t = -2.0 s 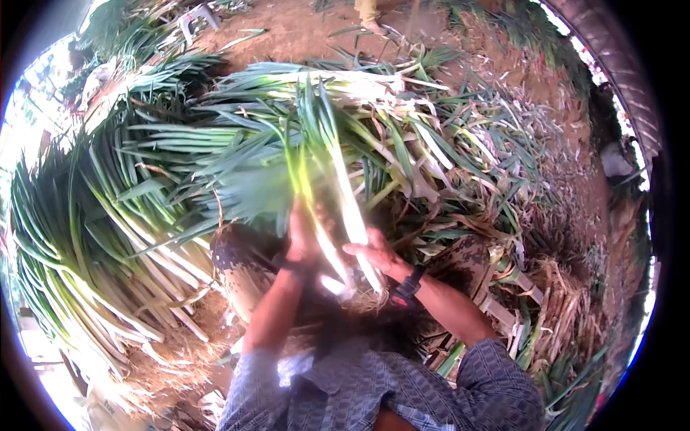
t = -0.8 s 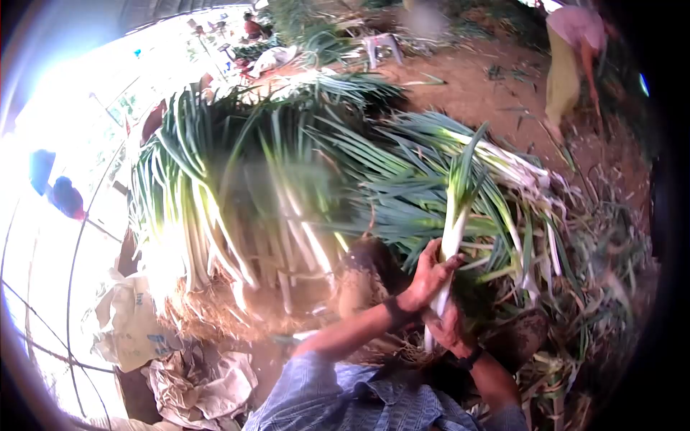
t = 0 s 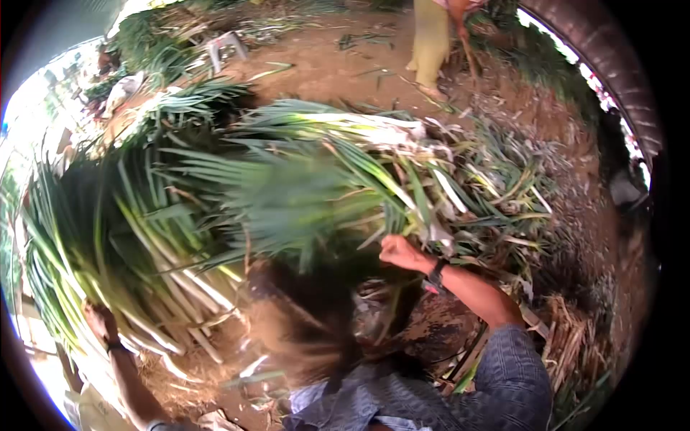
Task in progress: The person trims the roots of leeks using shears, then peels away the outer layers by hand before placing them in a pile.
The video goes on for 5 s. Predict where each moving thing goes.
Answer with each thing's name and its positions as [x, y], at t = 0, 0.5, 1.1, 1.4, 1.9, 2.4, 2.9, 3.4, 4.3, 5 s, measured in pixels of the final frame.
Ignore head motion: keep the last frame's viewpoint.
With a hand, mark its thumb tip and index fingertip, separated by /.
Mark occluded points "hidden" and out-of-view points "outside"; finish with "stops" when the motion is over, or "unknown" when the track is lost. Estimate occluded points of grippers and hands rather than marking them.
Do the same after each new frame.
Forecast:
long leek with curved white stem: [388, 183] [384, 177] [366, 169] [373, 166] [365, 166] [359, 169] [286, 165] [329, 175] [337, 168] [364, 169]
outer leek leaf: hidden hidden hidden hidden hidden [389, 104] [464, 179] hidden hidden hidden
left hand: [98, 306]/[85, 297] [241, 212]/[249, 214] [369, 167]/[371, 172] [361, 162]/[367, 161] [366, 165]/[368, 169] [358, 166]/[365, 164] [264, 142]/[275, 142] [315, 156]/[324, 164] [346, 161]/[348, 168] [377, 173]/[376, 184]
right hand: [380, 257]/[382, 249] [400, 201]/[403, 194] [382, 209]/[383, 196] [386, 200]/[380, 201] [387, 190]/[377, 194] [382, 188]/[372, 189] [484, 218]/[486, 212] [374, 260]/[379, 257] [429, 239]/[423, 231] [408, 265]/[410, 264]

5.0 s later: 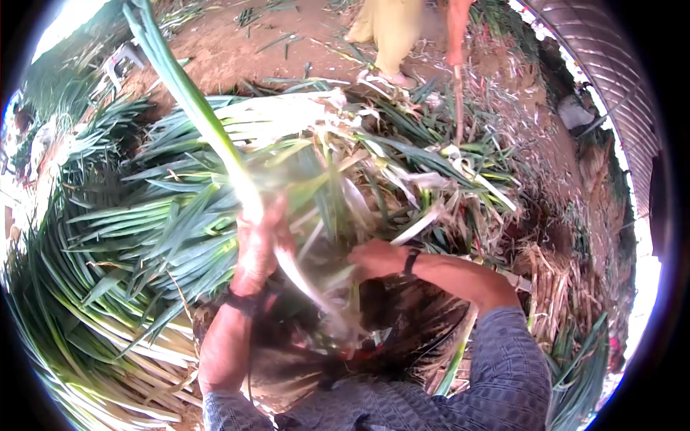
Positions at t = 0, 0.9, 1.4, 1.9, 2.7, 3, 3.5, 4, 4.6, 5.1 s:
long leek with curved white stem: [253, 210] [222, 232] [182, 223] [203, 222] [238, 231] [225, 229] [250, 228] [250, 220] [257, 229] [173, 233]
slender leek: [340, 278] [222, 211] [179, 197] [198, 192] [229, 195] [217, 202] [247, 201] [244, 202] [258, 209] [164, 222]
leafy leek: hidden hidden hidden [321, 170] [272, 205] [265, 210] [282, 214] [264, 208] [270, 210] [166, 206]
outer leek leaf: hidden hidden hidden hidden [284, 103] [263, 112] [409, 228] [391, 239] hidden hidden
left hand: [279, 198]/[283, 213] [219, 206]/[228, 204] [196, 202]/[201, 208] [221, 200]/[223, 206] [258, 206]/[256, 200] [244, 207]/[242, 203] [271, 209]/[273, 211] [283, 219]/[271, 201] [285, 214]/[285, 207] [162, 208]/[168, 204]
right hand: [359, 266]/[361, 265] [351, 252]/[350, 252] [328, 182]/[318, 174] [325, 186]/[324, 175] [293, 230]/[292, 209] [291, 212]/[287, 203] [304, 210]/[299, 205] [293, 217]/[282, 198] [288, 220]/[281, 209] [455, 171]/[453, 167]

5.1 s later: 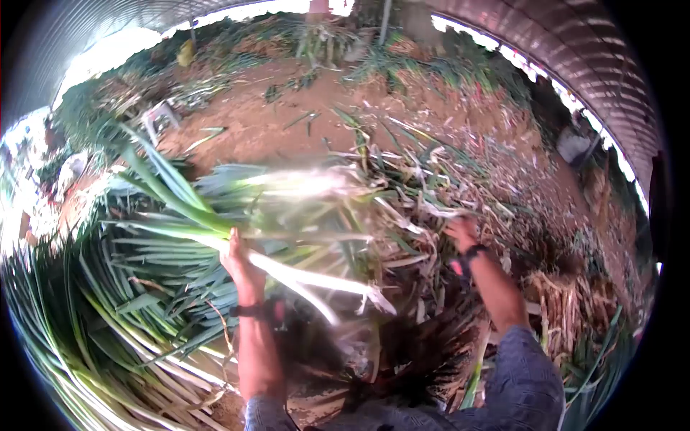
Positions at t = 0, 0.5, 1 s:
left hand: [233, 231]/[236, 230] [280, 226]/[284, 222] [207, 232]/[212, 226]
right hand: [450, 215]/[449, 213] [314, 236]/[307, 227] [478, 224]/[481, 205]

